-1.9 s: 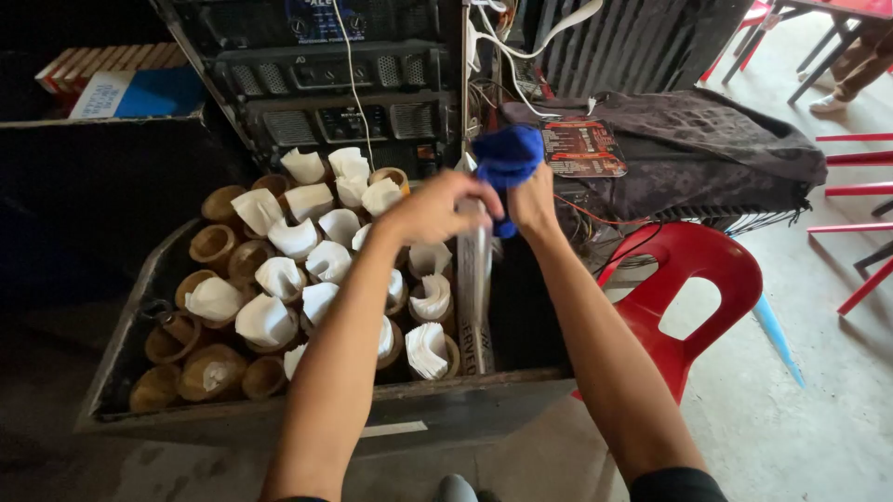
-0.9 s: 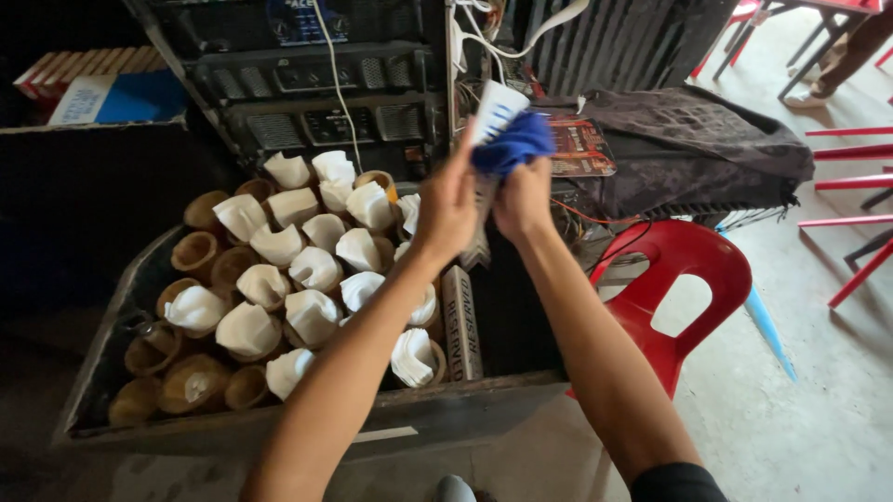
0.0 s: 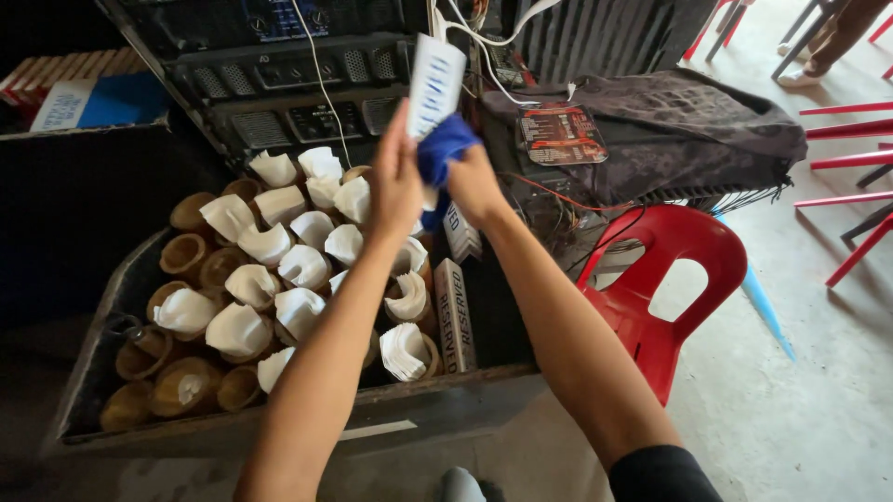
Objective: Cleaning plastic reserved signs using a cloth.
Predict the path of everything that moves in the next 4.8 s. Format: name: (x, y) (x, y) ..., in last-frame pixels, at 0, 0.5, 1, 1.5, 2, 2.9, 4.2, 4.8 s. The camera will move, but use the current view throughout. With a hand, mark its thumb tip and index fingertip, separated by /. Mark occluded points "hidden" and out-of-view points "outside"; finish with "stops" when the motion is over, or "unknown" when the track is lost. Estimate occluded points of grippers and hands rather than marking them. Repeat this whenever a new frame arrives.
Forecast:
blue cloth: (444, 149) (484, 132) (451, 144) (535, 123) (433, 157) (499, 118) (441, 130) (434, 164)
white plastic reserved sign: (433, 119) (460, 158) (445, 123) (480, 175) (411, 110) (453, 149) (405, 109) (385, 104)
left hand: (419, 145)/(416, 104) (431, 153)/(440, 127) (424, 147)/(426, 111) (464, 176)/(472, 142) (407, 147)/(398, 99) (470, 176)/(445, 125) (410, 132)/(387, 97) (376, 122)/(373, 92)
right hand: (429, 157)/(424, 137) (471, 128)/(473, 120) (445, 145)/(443, 123) (527, 129)/(522, 115) (432, 147)/(423, 133) (462, 135)/(477, 101) (413, 172)/(420, 124) (433, 177)/(431, 172)

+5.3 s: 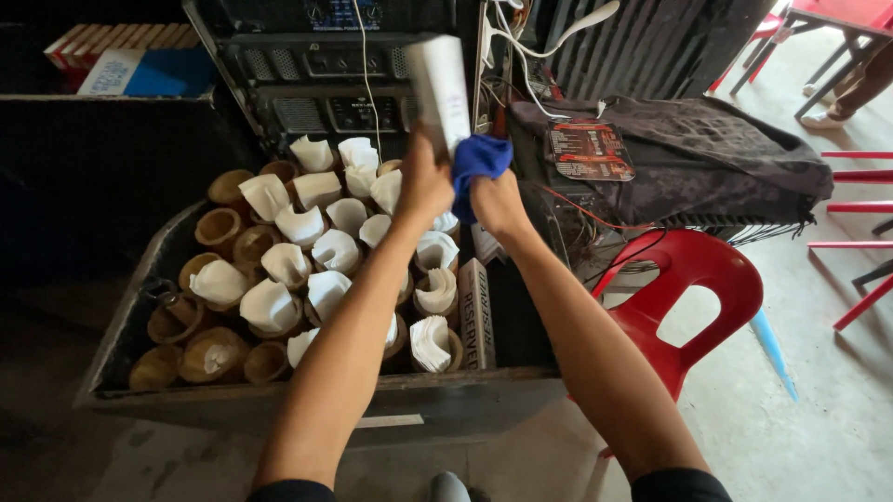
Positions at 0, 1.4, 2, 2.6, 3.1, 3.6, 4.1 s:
blue cloth: (479, 162) (534, 127) (543, 126) (452, 167) (451, 171) (487, 176) (479, 207)
white plastic reserved sign: (442, 112) (510, 139) (475, 187) (436, 125) (377, 116) (481, 136) (478, 182)
left hand: (448, 150)/(425, 113) (493, 175)/(497, 157) (464, 182)/(483, 175) (417, 127)/(434, 125) (356, 120)/(373, 113) (460, 188)/(459, 169) (472, 278)/(473, 266)
right hand: (477, 163)/(465, 150) (516, 131)/(528, 103) (534, 132)/(539, 111) (447, 165)/(442, 152) (442, 182)/(446, 165) (480, 175)/(487, 184) (486, 202)/(496, 206)

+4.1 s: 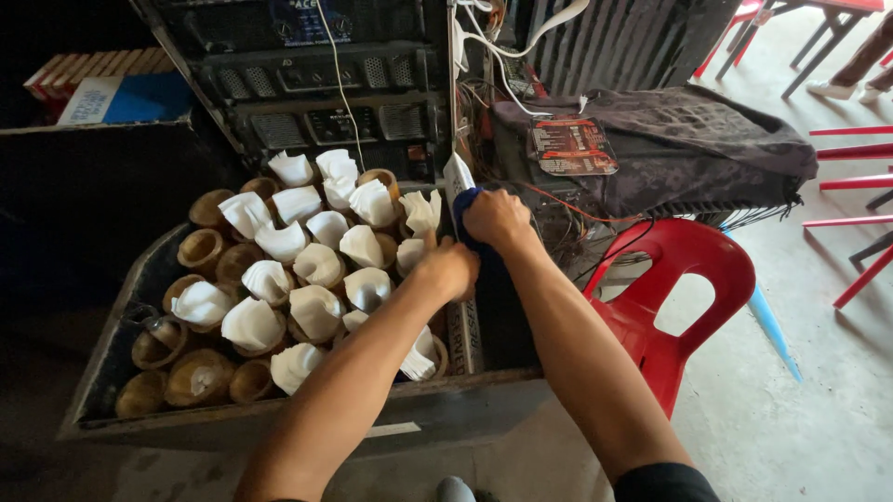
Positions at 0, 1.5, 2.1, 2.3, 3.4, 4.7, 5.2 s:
blue cloth: (466, 212) (492, 146) (489, 147) (510, 144) (448, 171) (484, 155) (531, 148)
white plastic reserved sign: (462, 188) hidden (489, 248) stops
white plastic reserved sign: (465, 321) (465, 156) (486, 131) (496, 170) (438, 135) (411, 130) (485, 196)
left hand: (464, 283)/(464, 272) (461, 145)/(456, 97) (470, 195)/(476, 148) (482, 209)/(482, 172) (438, 137)/(424, 107) (399, 124)/(416, 120) (486, 196)/(484, 163)
right hand: (473, 207)/(484, 210) (478, 147)/(469, 143) (496, 143)/(486, 135) (515, 141)/(505, 133) (436, 180)/(453, 130) (473, 158)/(461, 147) (522, 153)/(516, 145)

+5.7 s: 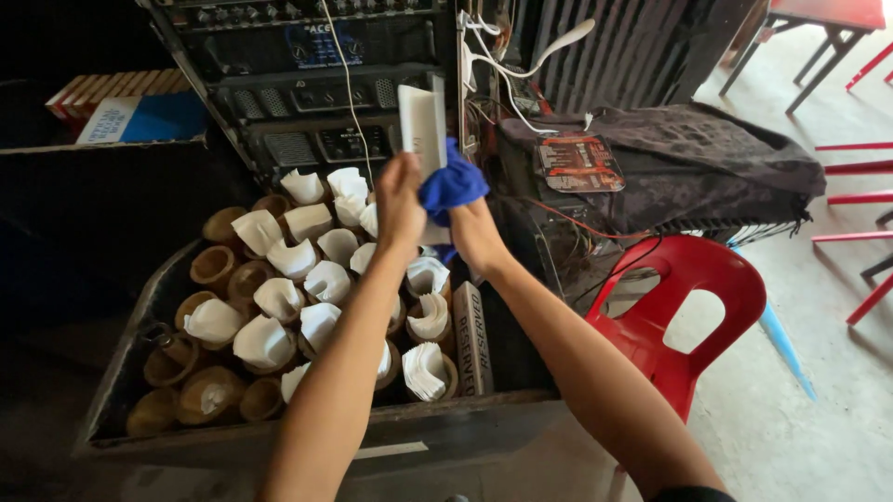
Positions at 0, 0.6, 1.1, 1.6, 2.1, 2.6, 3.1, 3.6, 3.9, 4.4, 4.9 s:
blue cloth: (452, 187) (536, 165) (537, 160) (504, 171) (471, 167) (446, 178) (481, 191) (493, 177) (511, 165) (507, 169) (493, 279)
white plastic reserved sign: (424, 153) (496, 198) (500, 175) (498, 183) (468, 170) (440, 157) (472, 211) (475, 225) (475, 212) stops
white plastic reserved sign: (472, 339) (472, 339) (472, 339) (472, 339) (472, 339) (472, 339) (472, 339) (472, 339) (471, 337) (478, 321) (437, 259)
left hand: (410, 153)/(431, 159) (482, 198)/(506, 209) (521, 241)/(485, 145) (483, 218)/(487, 179) (451, 189)/(459, 209) (431, 173)/(436, 164) (460, 269)/(458, 271) (467, 298)/(469, 297) (471, 293)/(471, 289) (484, 286)/(497, 266) (419, 187)/(426, 188)
right hand: (451, 182)/(447, 159) (533, 153)/(525, 149) (547, 155)/(523, 140) (508, 169)/(501, 157) (484, 171)/(476, 154) (448, 187)/(451, 174) (482, 197)/(489, 183) (491, 198)/(504, 182) (506, 163)/(515, 152) (510, 168)/(505, 163) (471, 252)/(480, 250)

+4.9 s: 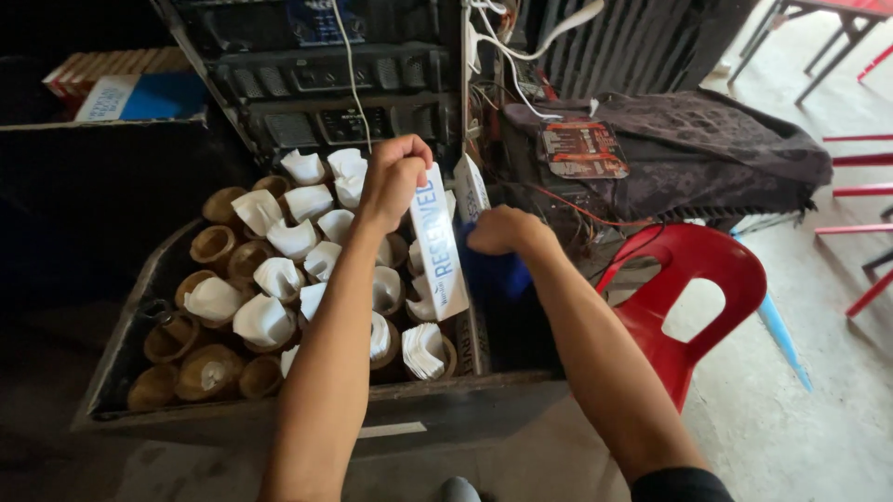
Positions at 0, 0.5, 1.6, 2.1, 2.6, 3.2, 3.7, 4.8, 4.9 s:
blue cloth: (495, 265) (471, 194) (505, 143) (436, 178) (531, 103) (415, 183) (522, 129) (527, 137) (516, 136)
white plastic reserved sign: (438, 243) (442, 220) (483, 176) (420, 172) (493, 190) (374, 123) (482, 196) (488, 200) (481, 193)
left hand: (420, 170)/(427, 171) (410, 151)/(417, 151) (495, 177)/(468, 136) (354, 125)/(354, 112) (481, 168)/(483, 122) (336, 119)/(360, 105) (487, 172)/(488, 167) (493, 176)/(492, 168) (485, 170)/(482, 168)
right hand: (473, 237)/(483, 235) (479, 188)/(476, 181) (504, 146)/(496, 151) (435, 180)/(427, 173) (528, 92)/(533, 69) (407, 191)/(406, 185) (530, 129)/(517, 122) (535, 135)/(519, 136) (522, 138)/(505, 141)

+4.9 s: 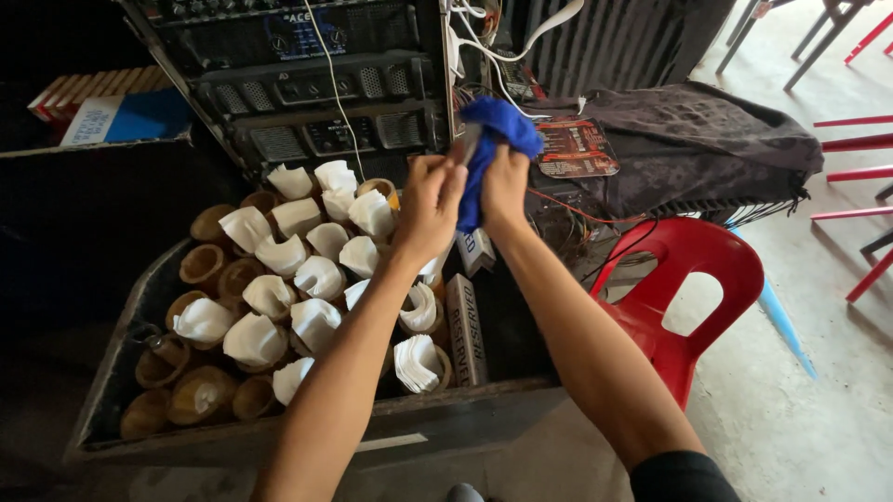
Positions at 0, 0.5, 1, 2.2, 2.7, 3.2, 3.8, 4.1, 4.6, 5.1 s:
blue cloth: (495, 135) (397, 193) (489, 149) (405, 195) (442, 153) (464, 157) (465, 159) (503, 139) (394, 173) (464, 155)
white plastic reserved sign: (453, 195) (355, 145) (451, 189) (381, 172) (410, 196) (412, 181) (434, 225) (442, 223) (365, 150) (433, 188)
left hand: (463, 171)/(461, 169) (321, 136)/(350, 133) (447, 165)/(455, 142) (403, 146)/(396, 115) (425, 163)/(424, 145) (408, 161)/(419, 167) (445, 186)/(454, 158) (465, 190)/(464, 192) (328, 137)/(359, 119) (442, 189)/(456, 169)
right hand: (501, 137)/(484, 141) (391, 206)/(394, 215) (491, 138)/(478, 136) (398, 217)/(390, 191) (424, 202)/(424, 167) (468, 162)/(461, 141) (454, 155)/(442, 155) (500, 133)/(492, 117) (392, 192)/(389, 144) (454, 158)/(442, 148)

